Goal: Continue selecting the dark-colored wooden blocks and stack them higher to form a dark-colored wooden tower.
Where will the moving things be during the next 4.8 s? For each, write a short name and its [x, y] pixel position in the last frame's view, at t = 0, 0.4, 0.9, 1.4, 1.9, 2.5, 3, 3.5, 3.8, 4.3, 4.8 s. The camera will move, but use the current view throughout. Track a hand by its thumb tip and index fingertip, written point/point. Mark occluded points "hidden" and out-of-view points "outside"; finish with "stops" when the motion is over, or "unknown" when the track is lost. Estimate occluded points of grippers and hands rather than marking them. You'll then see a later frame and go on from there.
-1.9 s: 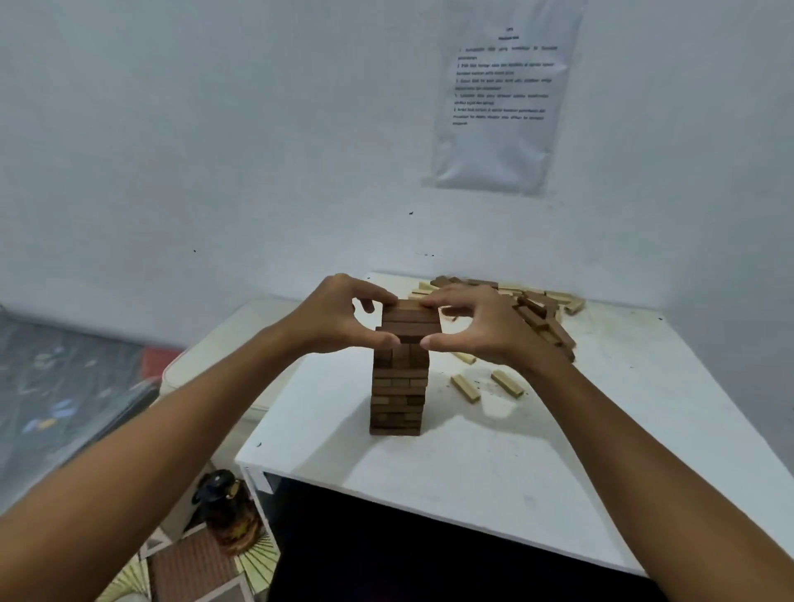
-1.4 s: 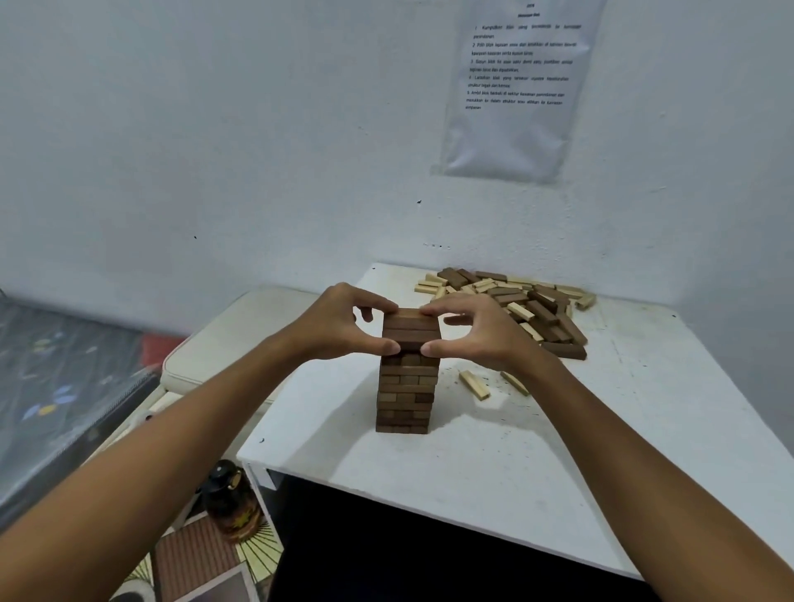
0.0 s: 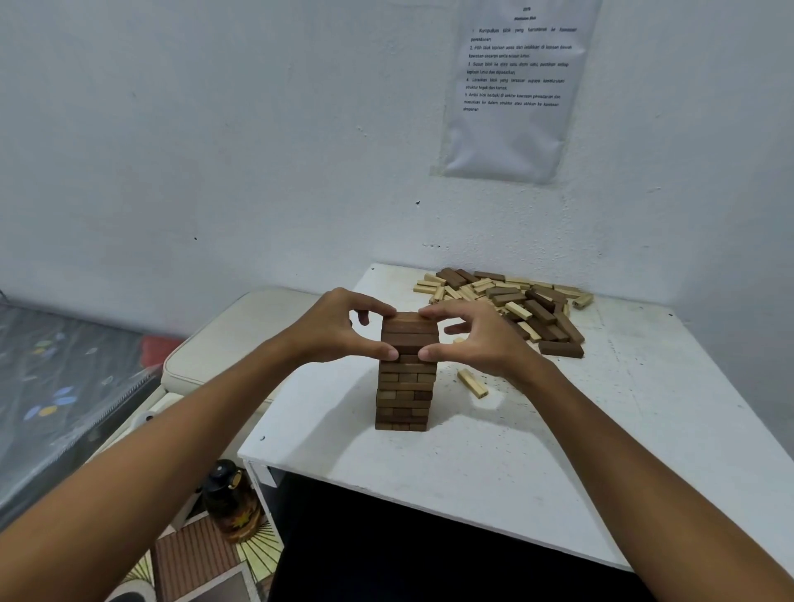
medium-brown wooden block: hidden hidden hidden hidden [525, 334] [525, 334] [513, 337] [505, 344] [495, 317] [451, 285] [487, 233]
dark reddish-brown wooden block: [561, 349] [561, 349] [561, 349] [561, 349] [561, 349] [561, 349] [562, 344] [552, 335] [529, 315] [499, 315] [530, 259]
left hand: [395, 353]/[395, 313] [398, 352]/[397, 312] [400, 353]/[397, 312] [409, 310]/[407, 295] [520, 300]/[514, 279] [580, 316]/[573, 300] [508, 334]/[524, 333] [499, 342]/[506, 336] [486, 319]/[491, 311] [447, 291]/[459, 279] [487, 238]/[498, 216]
right hand: [420, 350]/[419, 308] [416, 352]/[417, 309] [418, 352]/[417, 309] [438, 315]/[431, 299] [528, 313]/[522, 300] [614, 327]/[609, 313] [565, 349]/[554, 335] [551, 344]/[548, 332] [513, 321]/[521, 320] [505, 316]/[508, 317] [528, 274]/[533, 268]

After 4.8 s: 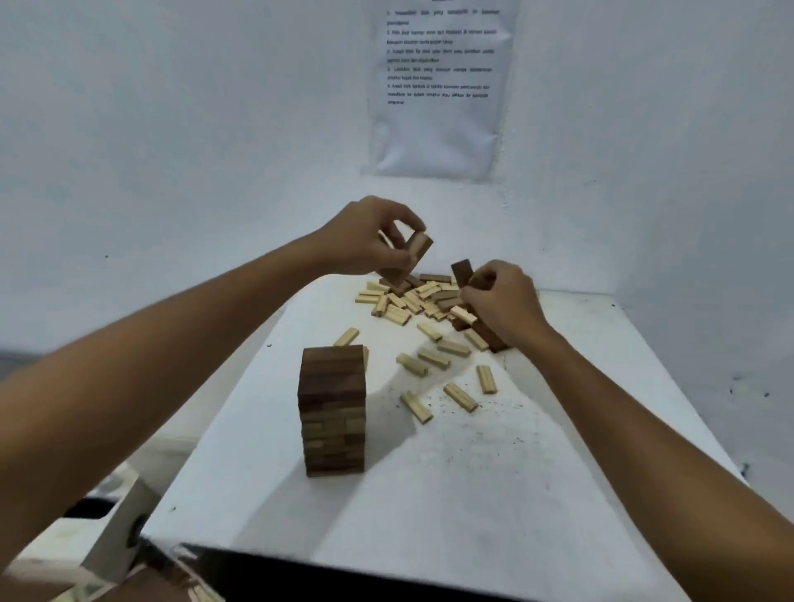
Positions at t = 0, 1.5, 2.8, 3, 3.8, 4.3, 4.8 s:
medium-brown wooden block: [411, 253] [444, 505] [421, 520] stops
dark reddish-brown wooden block: [464, 274] [474, 500] [442, 523] [442, 525] [442, 520] [441, 546] [442, 540]
dark brown wooden block: hidden [505, 493] [464, 530] [464, 530] [465, 529] [463, 547] [462, 539]
left hand: [412, 258]/[424, 231] [468, 541]/[462, 460] [446, 555]/[446, 473] [448, 557]/[447, 475] [460, 538]/[451, 467] [439, 497]/[445, 431] [449, 495]/[450, 436]
right hand: [463, 290]/[469, 282] [484, 477]/[500, 435] [460, 518]/[464, 480] [461, 518]/[464, 478] [471, 480]/[466, 465] [489, 461]/[466, 425] [480, 455]/[456, 430]

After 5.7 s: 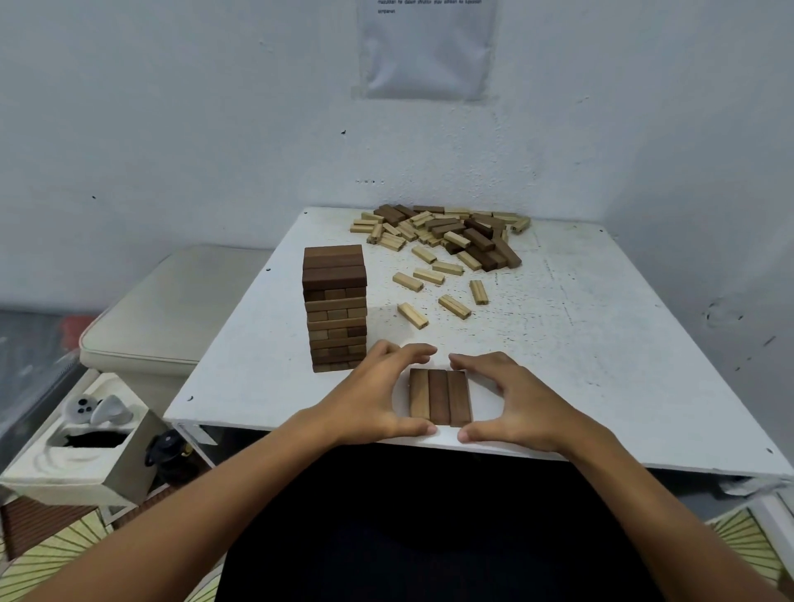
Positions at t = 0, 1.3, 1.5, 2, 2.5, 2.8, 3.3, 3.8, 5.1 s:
medium-brown wooden block: [419, 395] [429, 379] [424, 350] [340, 252] [311, 248] [313, 252] stops
dark reddish-brown wooden block: [439, 396] [452, 380] [449, 350] [366, 253] [333, 247] [334, 251] stops
dark brown wooden block: [459, 397] [473, 380] [472, 348] [391, 248] [352, 244] [354, 247] stops
left hand: [442, 426]/[440, 346] [456, 410]/[447, 335] [452, 384]/[442, 309] [372, 285]/[360, 213] [335, 266]/[329, 215] [335, 269]/[330, 223] [336, 275]/[330, 225] [332, 272]/[324, 230] [316, 261]/[319, 234]
right hand: [452, 432]/[444, 350] [459, 411]/[452, 332] [459, 384]/[447, 308] [375, 285]/[365, 217] [342, 268]/[331, 218] [341, 272]/[331, 223] [341, 273]/[330, 226] [342, 274]/[332, 226] [355, 259]/[347, 219]

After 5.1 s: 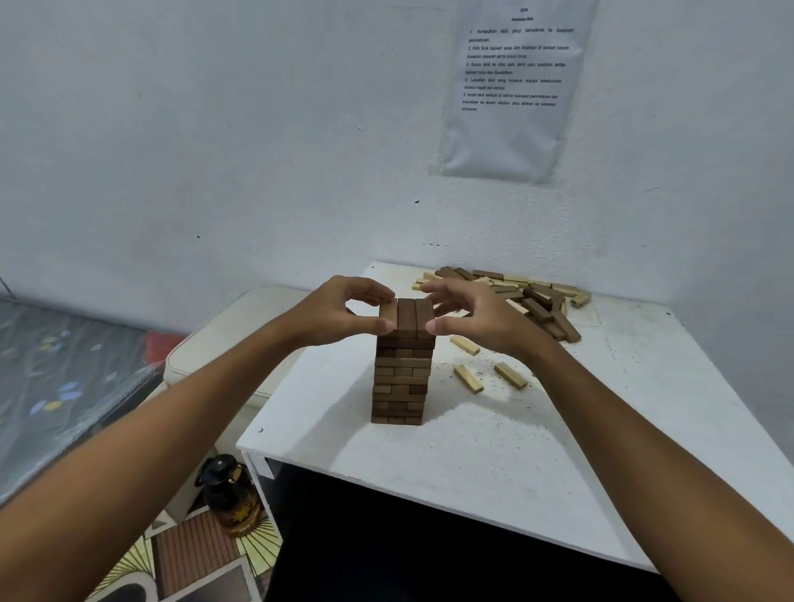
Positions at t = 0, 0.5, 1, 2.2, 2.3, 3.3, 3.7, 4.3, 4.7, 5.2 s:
brown wooden block: hidden hidden hidden [451, 270] [450, 270] [421, 243] [460, 227] [482, 453] [484, 456] [493, 459]
tan-brown wooden block: hidden hidden hidden [461, 273] [462, 275] [456, 245] [501, 245] [520, 463] [514, 464] [513, 462]
brown wooden block: hidden hidden hidden hidden hidden hidden [522, 234] [537, 445] [534, 439] [532, 463]
left hand: [393, 322]/[395, 296] [394, 312]/[396, 292] [414, 244]/[420, 250] [455, 288]/[448, 282] [454, 290]/[447, 281] [422, 255]/[427, 235] [462, 247]/[474, 206] [482, 476]/[496, 424] [483, 474]/[498, 451] [519, 490]/[511, 445]
right hand: [425, 323]/[421, 285] [423, 312]/[419, 284] [482, 268]/[472, 261] [465, 280]/[464, 278] [467, 279]/[468, 278] [452, 249]/[450, 225] [488, 251]/[490, 219] [504, 460]/[507, 438] [518, 446]/[511, 427] [525, 439]/[527, 422]

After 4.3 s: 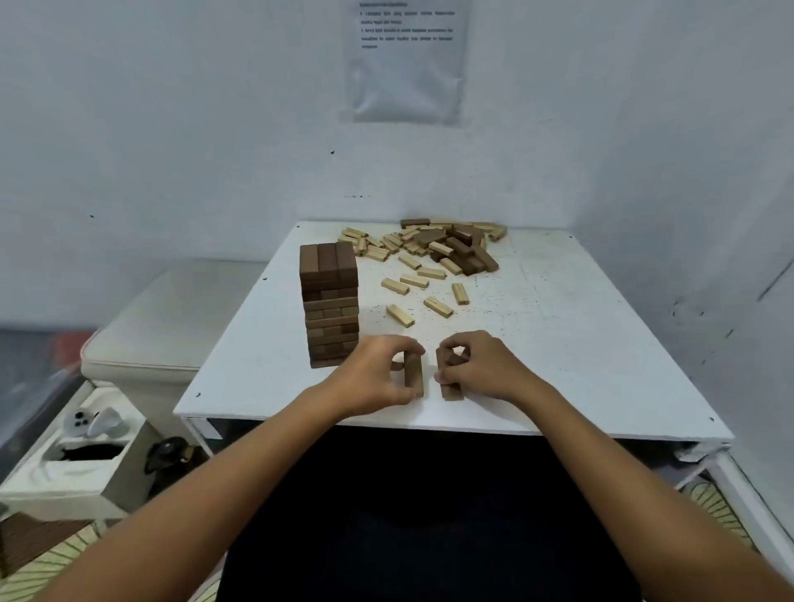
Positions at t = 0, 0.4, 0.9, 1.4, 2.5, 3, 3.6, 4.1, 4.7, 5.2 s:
brown wooden block: [414, 374] [417, 377] [425, 377] [421, 366] [432, 358] stops
brown wooden block: [460, 357] [458, 353] [460, 375] [439, 394] stops
left hand: [416, 392]/[425, 347] [418, 391]/[429, 370] [448, 397]/[440, 363] [433, 389]/[440, 378] [406, 321]/[414, 306] [441, 392]/[435, 336] [428, 399]/[430, 355] [406, 325]/[404, 301] [390, 326]/[399, 304] [422, 400]/[427, 362]
right hand: [434, 375]/[436, 357] [446, 362]/[439, 348] [452, 356]/[454, 343] [440, 381]/[458, 379] [482, 313]/[461, 306] [452, 356]/[450, 321] [444, 403]/[445, 338] [481, 321]/[466, 304] [477, 318]/[468, 303] [450, 392]/[441, 350]

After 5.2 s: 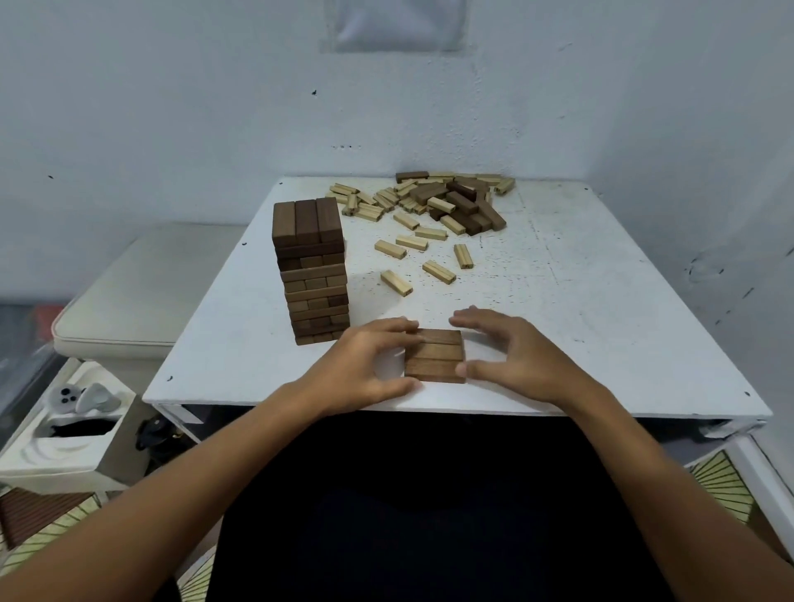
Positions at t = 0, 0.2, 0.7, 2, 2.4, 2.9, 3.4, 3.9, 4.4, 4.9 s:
brown wooden block: [434, 336] [434, 337] [433, 337] [436, 342] [439, 340] [440, 272] [339, 160] [294, 173] [300, 185] [300, 190]
tan-brown wooden block: [434, 353] [435, 352] [434, 352] [438, 356] [440, 353] [442, 287] [344, 175] [298, 185] [303, 196] [303, 201]
brown wooden block: [434, 370] [435, 369] [434, 369] [438, 373] [442, 370] [443, 306] [347, 194] [299, 199] [305, 209] [305, 216]
left hand: [421, 379]/[426, 335] [422, 376]/[428, 338] [421, 375]/[427, 340] [429, 383]/[427, 340] [432, 377]/[432, 339] [430, 319]/[427, 271] [328, 205]/[329, 166] [283, 202]/[288, 175] [290, 212]/[294, 189] [288, 218]/[292, 193]
right hand: [453, 370]/[443, 322] [449, 389]/[439, 329] [448, 385]/[441, 327] [447, 386]/[436, 343] [448, 383]/[437, 338] [456, 323]/[440, 272] [363, 212]/[346, 161] [315, 210]/[301, 175] [319, 219]/[306, 187] [318, 226]/[306, 193]

